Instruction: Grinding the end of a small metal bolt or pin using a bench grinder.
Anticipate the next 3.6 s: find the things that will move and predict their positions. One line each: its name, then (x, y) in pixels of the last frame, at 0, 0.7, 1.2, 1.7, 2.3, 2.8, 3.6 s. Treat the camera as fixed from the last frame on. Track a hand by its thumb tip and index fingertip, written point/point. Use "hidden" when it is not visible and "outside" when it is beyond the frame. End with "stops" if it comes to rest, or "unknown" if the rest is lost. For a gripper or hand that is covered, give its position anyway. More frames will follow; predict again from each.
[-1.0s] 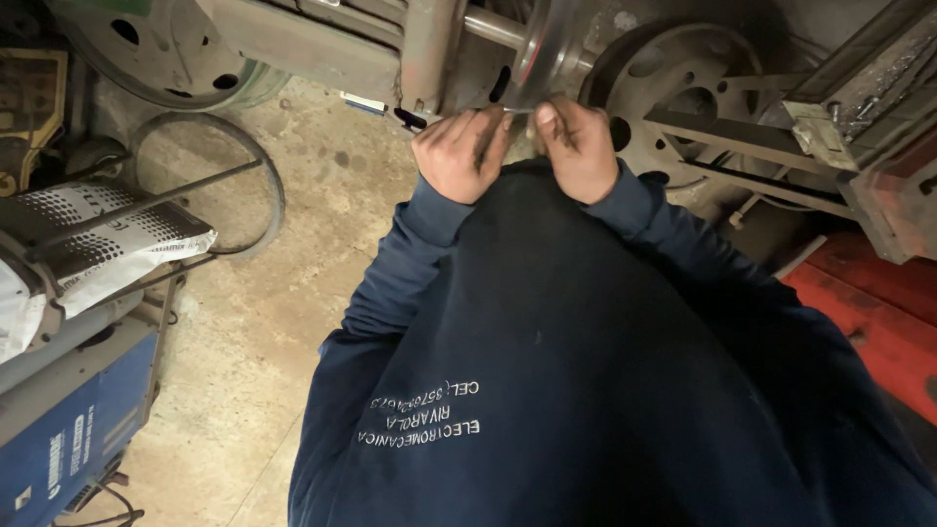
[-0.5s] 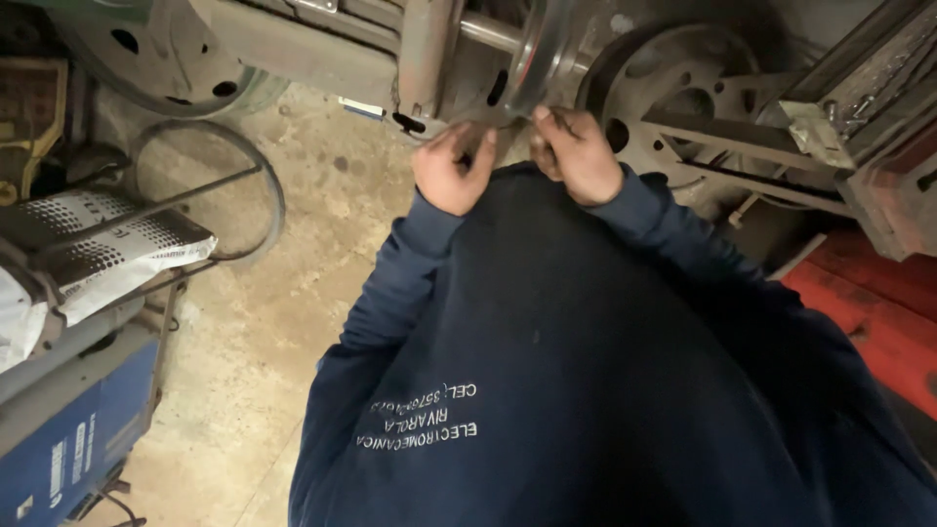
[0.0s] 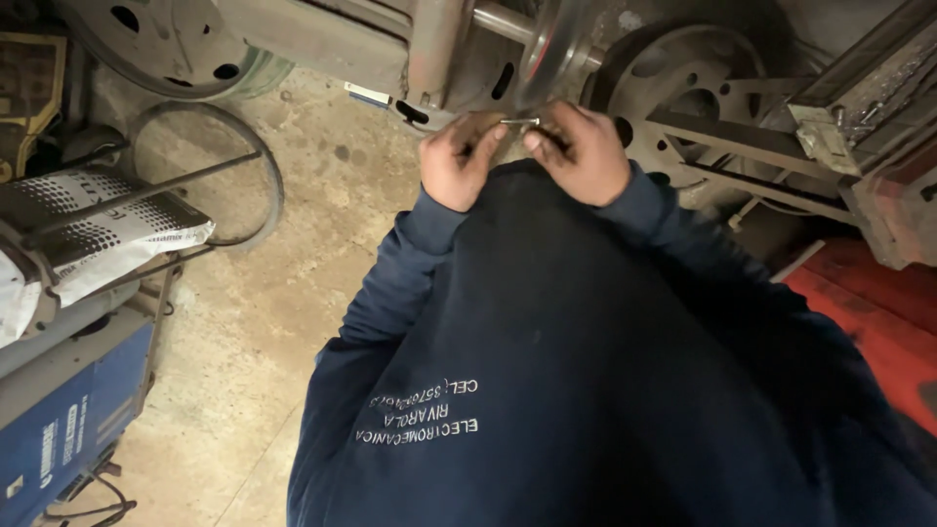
left hand: (502, 128)/(499, 115) (505, 118)/(504, 112) (507, 119)/(504, 111) (506, 124)/(503, 115) (511, 118)/(507, 112) (510, 120)/(506, 111) (525, 125)/(529, 118)
right hand: (524, 138)/(539, 121) (535, 114)/(543, 108) (538, 106)/(549, 130) (537, 123)/(545, 106) (544, 116)/(550, 112) (538, 126)/(544, 146) (537, 133)/(521, 144)

